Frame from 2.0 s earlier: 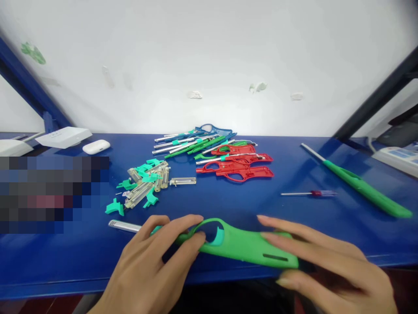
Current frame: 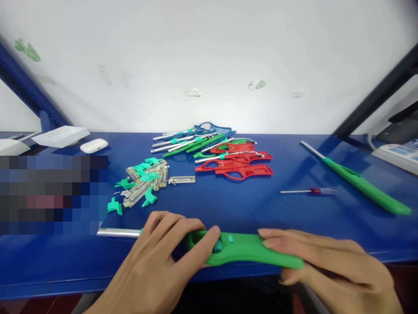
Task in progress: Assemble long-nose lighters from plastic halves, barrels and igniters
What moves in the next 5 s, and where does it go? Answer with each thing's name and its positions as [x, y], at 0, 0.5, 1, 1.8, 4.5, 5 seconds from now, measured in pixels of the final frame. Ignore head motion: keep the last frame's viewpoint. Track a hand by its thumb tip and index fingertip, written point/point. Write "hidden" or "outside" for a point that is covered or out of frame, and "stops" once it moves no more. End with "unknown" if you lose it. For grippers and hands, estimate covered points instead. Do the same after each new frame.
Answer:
left hand: [183, 241]/[217, 233] [209, 252]/[219, 230] [203, 250]/[217, 236] [201, 247]/[215, 236] [184, 253]/[218, 248] [173, 255]/[213, 260]
right hand: [276, 276]/[266, 275] [275, 254]/[268, 242] [269, 266]/[256, 234] [266, 264]/[254, 238] unknown

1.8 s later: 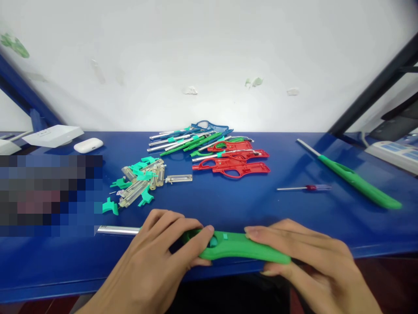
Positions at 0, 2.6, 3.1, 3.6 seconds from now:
green long-nose lighter: [212, 243] [218, 246] [213, 252] [218, 249]
left hand: [197, 245]/[212, 234] [181, 252]/[215, 246] [169, 254]/[210, 258] [174, 252]/[209, 253]

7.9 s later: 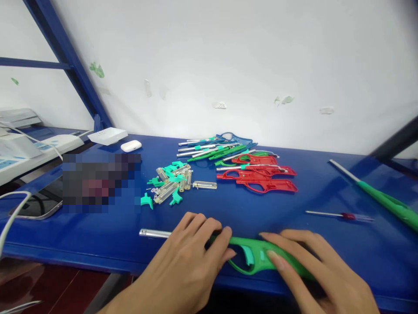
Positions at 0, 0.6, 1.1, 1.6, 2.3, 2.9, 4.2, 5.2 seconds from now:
green long-nose lighter: [243, 253] [243, 252] [246, 256] [246, 261] [245, 254] [240, 250] [235, 254] [230, 264]
left hand: [228, 246]/[234, 231] [166, 232]/[174, 213] [191, 244]/[201, 237] [209, 249]/[218, 243] [210, 246]/[220, 237] [226, 254]/[235, 248] [224, 255]/[236, 238] [206, 250]/[233, 250]
right hand: [278, 253]/[265, 236] [267, 262]/[264, 234] [269, 274]/[265, 245] [271, 279]/[264, 247] [268, 270]/[264, 243] [272, 269]/[264, 246] [277, 283]/[268, 260] outside/[268, 261]

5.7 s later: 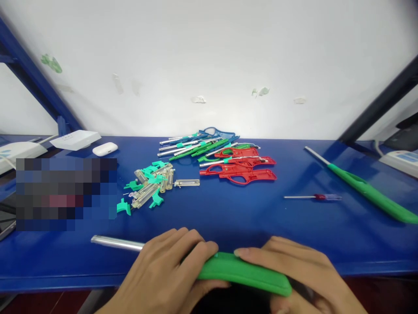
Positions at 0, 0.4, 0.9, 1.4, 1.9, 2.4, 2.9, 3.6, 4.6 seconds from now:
green long-nose lighter: [209, 266] [208, 266] [207, 266] [206, 257] [201, 249] [202, 253] [201, 254] [199, 258] [199, 257]
left hand: [219, 277]/[216, 250] [211, 267]/[221, 255] [213, 266]/[218, 252] [214, 270]/[220, 239] [208, 257]/[218, 232] [218, 260]/[222, 240] [218, 260]/[223, 246] [215, 263]/[228, 251] [219, 259]/[231, 246]
right hand: [264, 303]/[239, 255] outside/[243, 263] [260, 305]/[241, 263] [263, 278]/[244, 245] [260, 265]/[259, 229] [265, 257]/[257, 244] [253, 271]/[247, 250] [255, 278]/[246, 256] [253, 269]/[247, 250]

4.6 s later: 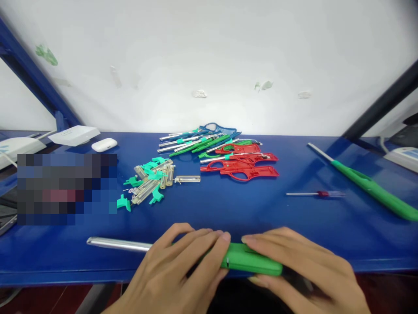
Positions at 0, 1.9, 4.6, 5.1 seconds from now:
green long-nose lighter: [199, 254] [200, 245] [195, 243] [172, 226]
left hand: [220, 256]/[232, 243] [120, 185]/[126, 186] [215, 251]/[225, 225] [191, 230]/[201, 209]
right hand: [254, 266]/[249, 247] [267, 244]/[254, 232] [300, 240]/[302, 247] [291, 234]/[299, 241]

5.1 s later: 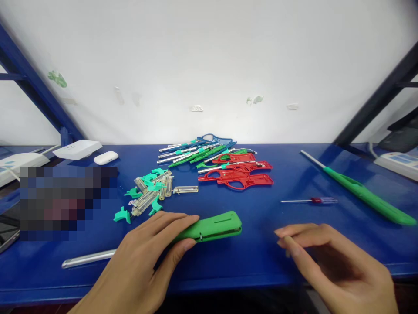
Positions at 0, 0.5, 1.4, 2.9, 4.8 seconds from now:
green long-nose lighter: [171, 237] [169, 238] [178, 250] [172, 250] hidden
left hand: [190, 240]/[199, 219] [190, 239]/[201, 221] [191, 255]/[204, 231] [168, 262]/[184, 233] unknown
right hand: [285, 241]/[293, 248] [290, 238]/[293, 254] [287, 238]/[288, 251] [286, 236]/[285, 248] [282, 238]/[289, 259]

